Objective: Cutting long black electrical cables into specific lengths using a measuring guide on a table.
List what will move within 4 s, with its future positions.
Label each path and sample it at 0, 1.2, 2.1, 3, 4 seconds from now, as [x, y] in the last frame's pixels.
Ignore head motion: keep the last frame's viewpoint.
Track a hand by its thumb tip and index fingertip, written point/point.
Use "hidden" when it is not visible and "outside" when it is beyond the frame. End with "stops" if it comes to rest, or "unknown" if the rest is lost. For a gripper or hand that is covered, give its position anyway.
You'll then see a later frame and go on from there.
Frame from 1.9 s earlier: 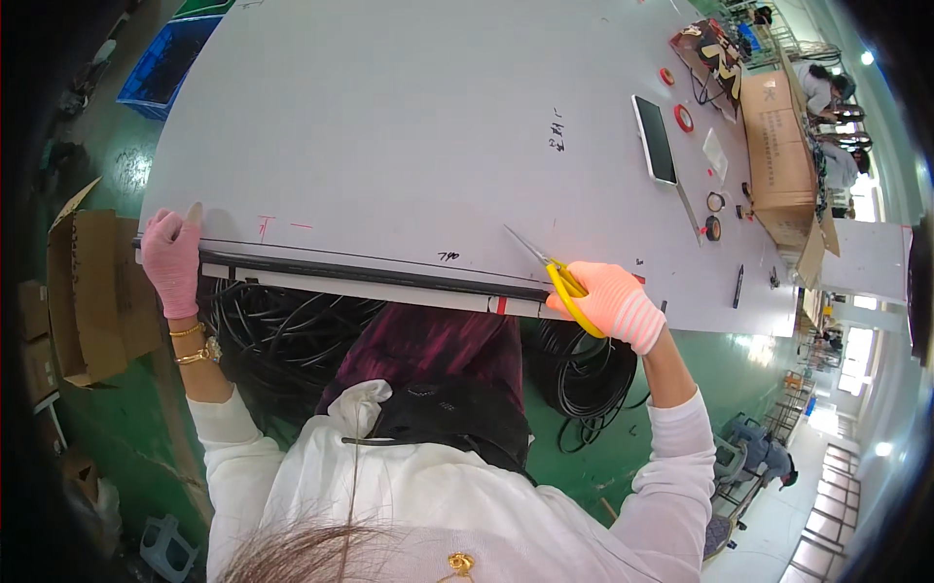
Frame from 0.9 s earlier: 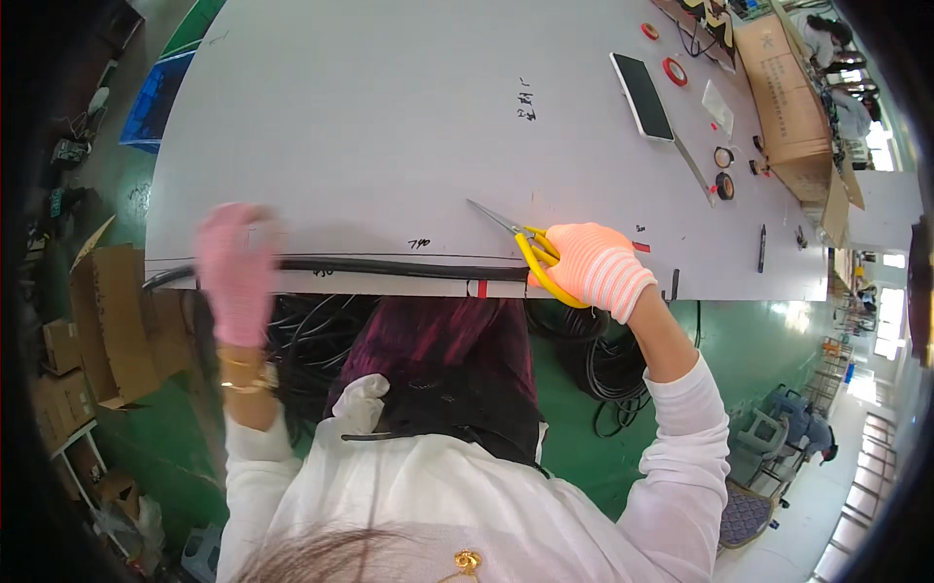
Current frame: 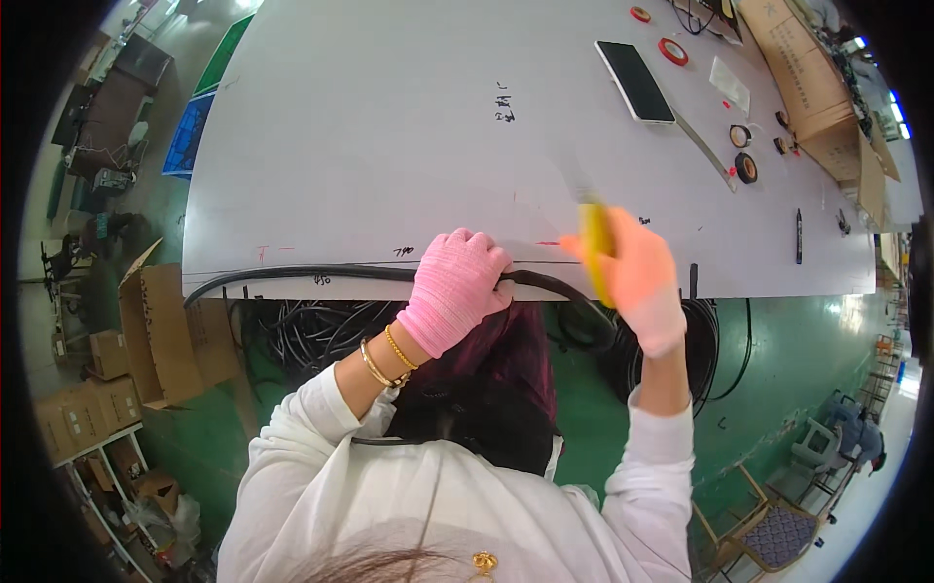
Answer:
yellow-handled scissors: [594, 230] [519, 383] [562, 409] [485, 338] [484, 266]
long black cable: [379, 273] [562, 318] [550, 336] [333, 293] [267, 245]
left hand: [501, 282]/[495, 268] [506, 330]/[497, 322] [484, 343]/[533, 334] [383, 340]/[402, 336] [227, 262]/[181, 262]
right hand: [569, 250]/[582, 247] [478, 394]/[490, 384] [514, 410]/[534, 399] [425, 344]/[432, 323] [486, 283]/[488, 268]

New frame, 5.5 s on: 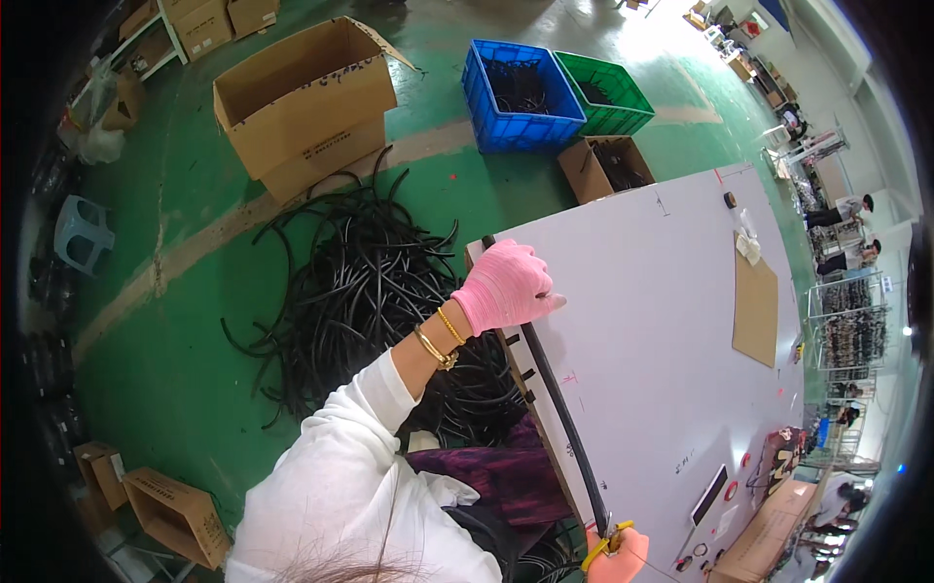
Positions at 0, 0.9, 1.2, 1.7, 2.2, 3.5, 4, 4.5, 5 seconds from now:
yellow-handled scissors: [609, 541] [589, 550] [613, 550] [608, 517] [608, 513] [591, 580] [521, 553] [525, 559] [535, 573]
long black cable: [560, 405] [549, 430] [556, 452] [558, 444] [559, 445] [583, 464] [600, 561] [603, 562] [613, 575]
left hand: [555, 303]/[524, 297] [532, 286]/[508, 279] [522, 268]/[499, 260] [513, 253]/[490, 245] [517, 250]/[496, 243] [588, 513]/[594, 506] [588, 551]/[586, 542] [587, 549]/[585, 541] [587, 558]/[595, 568]
right hand: [607, 533]/[612, 538] [564, 550]/[587, 541] [591, 563]/[593, 557] [601, 531]/[606, 532] [596, 526]/[606, 533] [578, 571]/[577, 573] [507, 552]/[505, 541] [518, 554]/[507, 549] [528, 570]/[510, 572]

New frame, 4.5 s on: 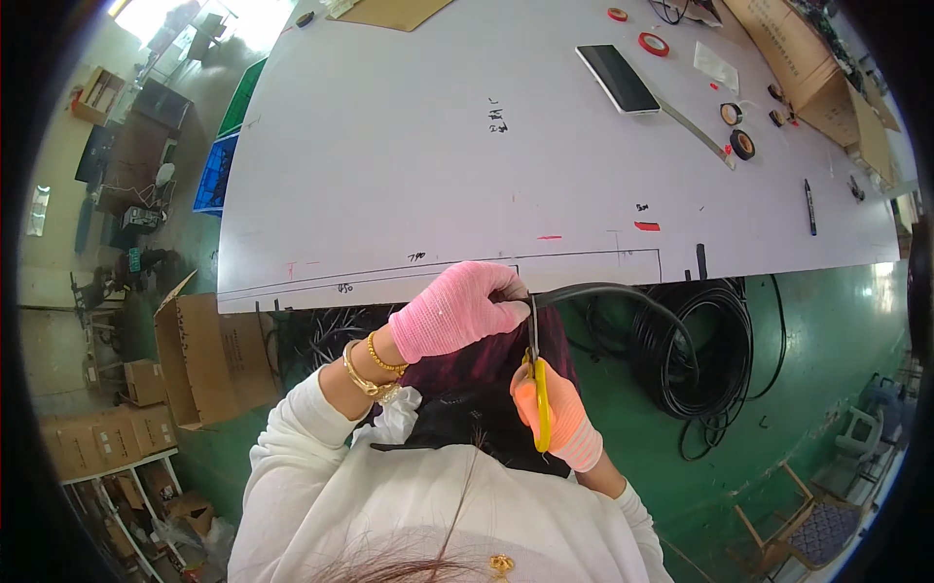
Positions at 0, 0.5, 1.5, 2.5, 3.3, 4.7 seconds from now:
yellow-handled scissors: [539, 373] [538, 384] [553, 321] [487, 290] [468, 268] [466, 313]
long black cable: [576, 291] [595, 293] [493, 346] [313, 291] [323, 265] [335, 311]
left hand: [515, 312]/[508, 307] [504, 326]/[556, 315] [295, 314]/[302, 281] [245, 292]/[232, 288] [259, 262]/[262, 279] [258, 289]/[246, 297]
right hand: [507, 383]/[513, 384] [504, 395]/[515, 408] [546, 342]/[556, 321] [480, 307]/[486, 286] [462, 296]/[470, 270] [462, 341]/[477, 312]

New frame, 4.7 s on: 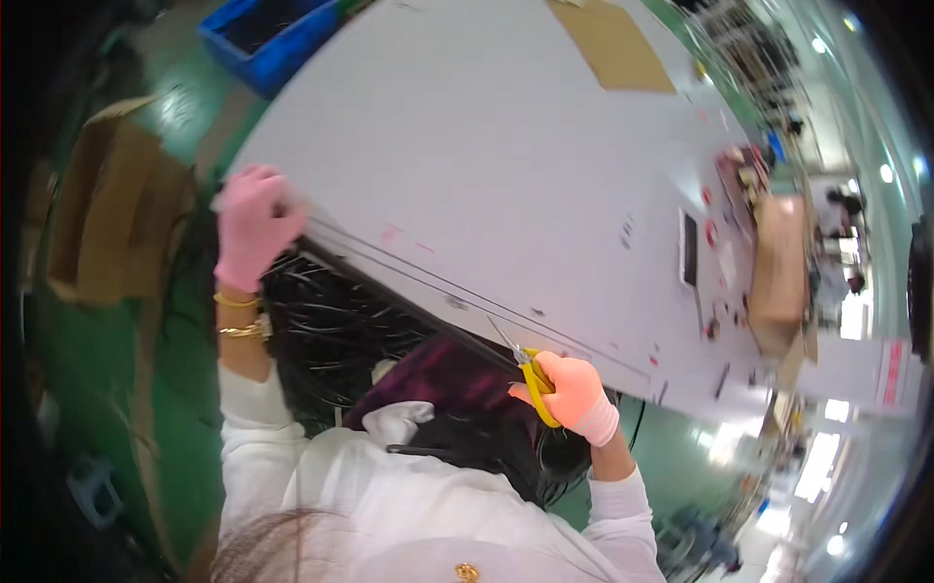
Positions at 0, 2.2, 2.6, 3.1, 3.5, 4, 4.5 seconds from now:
yellow-handled scissors: [531, 370] [592, 337] [584, 329] [576, 325] [657, 365] [543, 430] [550, 429]
long black cable: [409, 309] [457, 310] [426, 289] [469, 305] [479, 306] [606, 385] [611, 397]
left hand: [286, 207]/[269, 211] [267, 195]/[244, 206] [519, 342]/[540, 314] [561, 353]/[563, 333] [560, 347]/[561, 336] [581, 381]/[576, 372] [580, 392]/[576, 384]
right hand: [519, 392]/[541, 374] [583, 356]/[609, 355] [587, 349]/[598, 350] [579, 345]/[588, 343] [629, 369]/[627, 370] [521, 442]/[525, 426] [532, 442]/[524, 428]

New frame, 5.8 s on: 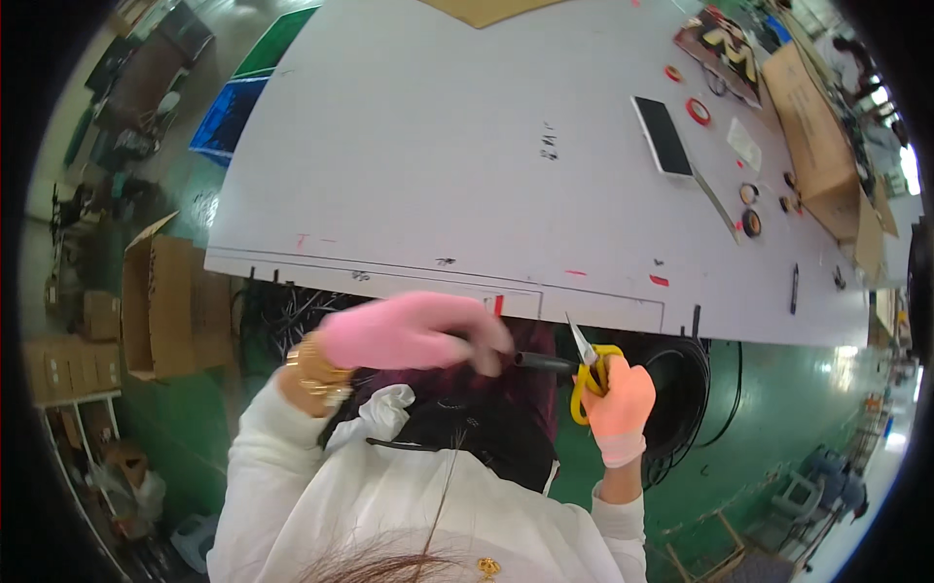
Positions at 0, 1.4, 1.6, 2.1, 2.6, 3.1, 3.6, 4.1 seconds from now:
yellow-handled scissors: [593, 367] [405, 288] [397, 279] [393, 277] [373, 289] [578, 319] [571, 284] [565, 277]
long black cable: [543, 363] [323, 267] [314, 260] [310, 262] [305, 274] [379, 298] [393, 288] [392, 289]
left hand: [440, 350]/[486, 343] [285, 237]/[277, 247] [279, 226]/[272, 246] [273, 228]/[267, 248] [267, 242]/[260, 256] [252, 247]/[237, 263] stops
right hand: [583, 380]/[602, 364] [418, 304]/[409, 283] [407, 299]/[400, 281] [402, 296]/[397, 278] [379, 302]/[371, 279] [543, 346]/[563, 336] [565, 303]/[593, 298] [568, 295]/[591, 294]

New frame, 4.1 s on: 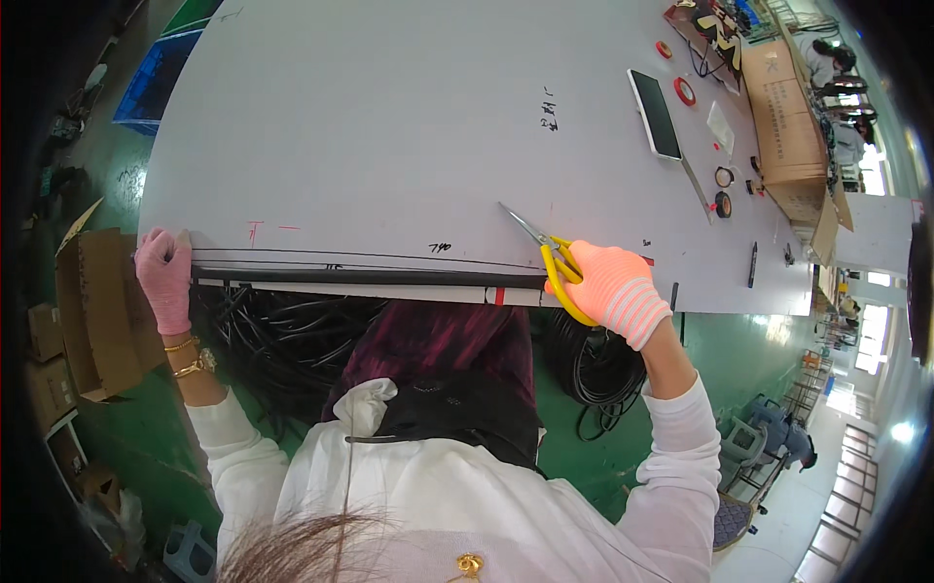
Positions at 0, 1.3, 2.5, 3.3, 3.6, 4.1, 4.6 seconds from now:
yellow-handled scissors: [553, 254] [659, 280] [516, 385] [523, 395] [564, 416] [564, 360] [485, 354]
long black cable: [368, 277] [391, 254] [583, 334] [603, 340] [591, 352] [532, 348] [439, 320]
left hand: [182, 235]/[168, 262] [512, 277]/[511, 265] [537, 338]/[528, 329] [539, 356]/[574, 352] [532, 353]/[559, 355] [238, 332]/[246, 310] [431, 362]/[442, 338]
right hand: [559, 274]/[579, 271] [621, 290]/[619, 291] [504, 375]/[492, 379] [492, 409]/[499, 413] [520, 411]/[541, 400] [534, 371]/[560, 362] [448, 367]/[482, 365]

